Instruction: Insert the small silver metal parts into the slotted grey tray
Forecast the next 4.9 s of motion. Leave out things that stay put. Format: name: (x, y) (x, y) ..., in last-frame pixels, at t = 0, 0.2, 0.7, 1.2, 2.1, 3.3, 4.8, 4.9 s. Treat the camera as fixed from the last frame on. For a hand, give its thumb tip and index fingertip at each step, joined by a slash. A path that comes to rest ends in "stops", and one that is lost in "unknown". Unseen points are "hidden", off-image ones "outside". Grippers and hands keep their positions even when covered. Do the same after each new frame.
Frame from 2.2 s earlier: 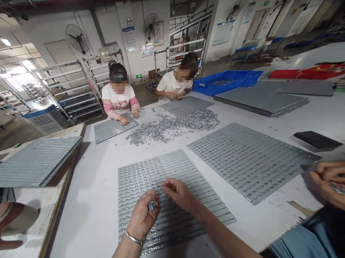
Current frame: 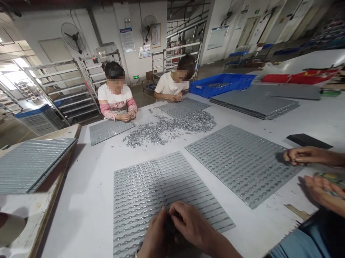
handful of small silver metal parts: (168, 228) (171, 233) (166, 234) (160, 224) (167, 224) (156, 220) (161, 222) (159, 220)
right hand: (175, 216)/(173, 221) (176, 217)/(173, 222) (172, 212)/(173, 219) (169, 184)/(168, 189) (171, 214)/(167, 219) (169, 188)/(168, 191) (170, 189)/(171, 195) (171, 191)/(170, 191)

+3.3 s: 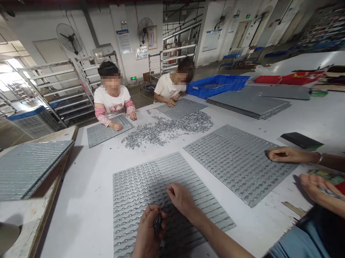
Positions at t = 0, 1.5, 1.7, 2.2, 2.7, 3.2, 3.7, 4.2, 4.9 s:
handful of small silver metal parts: (157, 223) (162, 225) (160, 224) (165, 223) (175, 237) (167, 234) (161, 229) (169, 235) (169, 235)
left hand: (159, 207)/(158, 210) (165, 211)/(165, 211) (162, 208)/(163, 210) (166, 211)/(166, 210) (173, 216)/(178, 232) (172, 220)/(170, 221) (165, 218)/(165, 214) (168, 216)/(172, 225) (172, 219)/(170, 223)
right hand: (169, 189)/(168, 193) (170, 191)/(171, 197) (171, 192)/(171, 193) (169, 208)/(166, 212) (177, 217)/(180, 227) (176, 199)/(177, 207) (172, 196)/(172, 193) (177, 228)/(172, 229) (176, 222)/(174, 223)

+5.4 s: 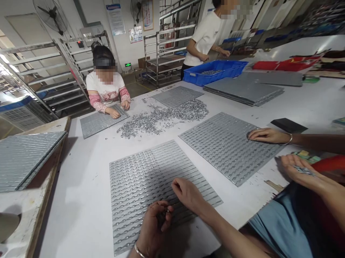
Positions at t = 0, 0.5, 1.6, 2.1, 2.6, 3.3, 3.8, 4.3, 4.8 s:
handful of small silver metal parts: (161, 217) (156, 210) (165, 216) hidden hidden (163, 226) (156, 217) (166, 227) (164, 233)
left hand: (165, 206)/(166, 205) (156, 197)/(157, 195) (171, 207)/(170, 211) unknown
right hand: (174, 184)/(174, 190) (170, 184)/(169, 180) (171, 207)/(170, 213) (172, 197)/(167, 197) (177, 190)/(174, 190) (171, 191)/(170, 196) (168, 190)/(167, 189) (181, 189)/(181, 194) (173, 192)/(172, 199)

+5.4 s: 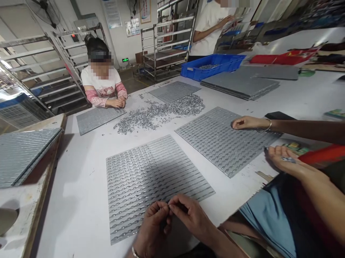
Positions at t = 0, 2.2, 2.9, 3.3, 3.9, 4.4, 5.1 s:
handful of small silver metal parts: (163, 221) (166, 221) (159, 216) (162, 218) (164, 228) (164, 236) (164, 223)
left hand: (168, 207)/(167, 212) (166, 206)/(167, 210) (168, 214)/(166, 211) (170, 213)/(167, 217) (168, 214)/(170, 215) (171, 219)/(170, 222) (175, 221)/(169, 227)
right hand: (170, 204)/(171, 210) (171, 201)/(173, 209) (172, 194)/(170, 195) (174, 210)/(174, 213) (180, 196)/(178, 200) (174, 198)/(172, 202) (175, 218)/(177, 226)

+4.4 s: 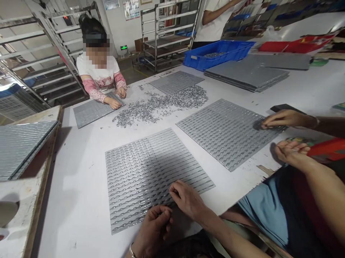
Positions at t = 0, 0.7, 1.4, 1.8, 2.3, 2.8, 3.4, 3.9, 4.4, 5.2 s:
handful of small silver metal parts: (163, 226) (163, 215) (163, 217) (163, 216) (166, 218) (169, 220) (166, 233) (163, 223) (168, 218) (165, 218)
left hand: (170, 212)/(169, 213) (175, 213)/(168, 218) (174, 220)/(172, 214) (174, 220)/(172, 216) (176, 217)/(174, 217) (177, 220)/(175, 220) (173, 218)/(173, 218) (173, 219)/(171, 219) (176, 216)/(172, 220) (175, 216)/(170, 220)
right hand: (173, 190)/(172, 194) (174, 210)/(176, 217) (178, 195)/(174, 195) (176, 195)/(174, 196) (180, 218)/(176, 220) (179, 213)/(184, 224) (186, 197)/(181, 199) (177, 200)/(176, 204) (181, 217)/(179, 221) (176, 198)/(175, 204)

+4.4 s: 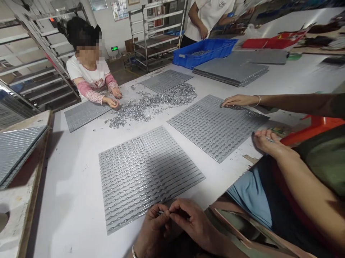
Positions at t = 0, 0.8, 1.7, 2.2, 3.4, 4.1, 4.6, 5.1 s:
handful of small silver metal parts: (161, 214) (159, 214) (146, 185) (134, 168) hidden (137, 152) (138, 151) (131, 155)
left hand: (169, 211)/(166, 216) (168, 211)/(164, 215) (142, 174)/(145, 174) (134, 159)/(136, 157) unknown
right hand: (174, 211)/(171, 215) (170, 194)/(170, 200) (165, 163)/(163, 167) (149, 136)/(147, 141) (144, 137)/(144, 140) (141, 143)/(141, 144) (147, 136)/(147, 139) (145, 140)/(144, 142)

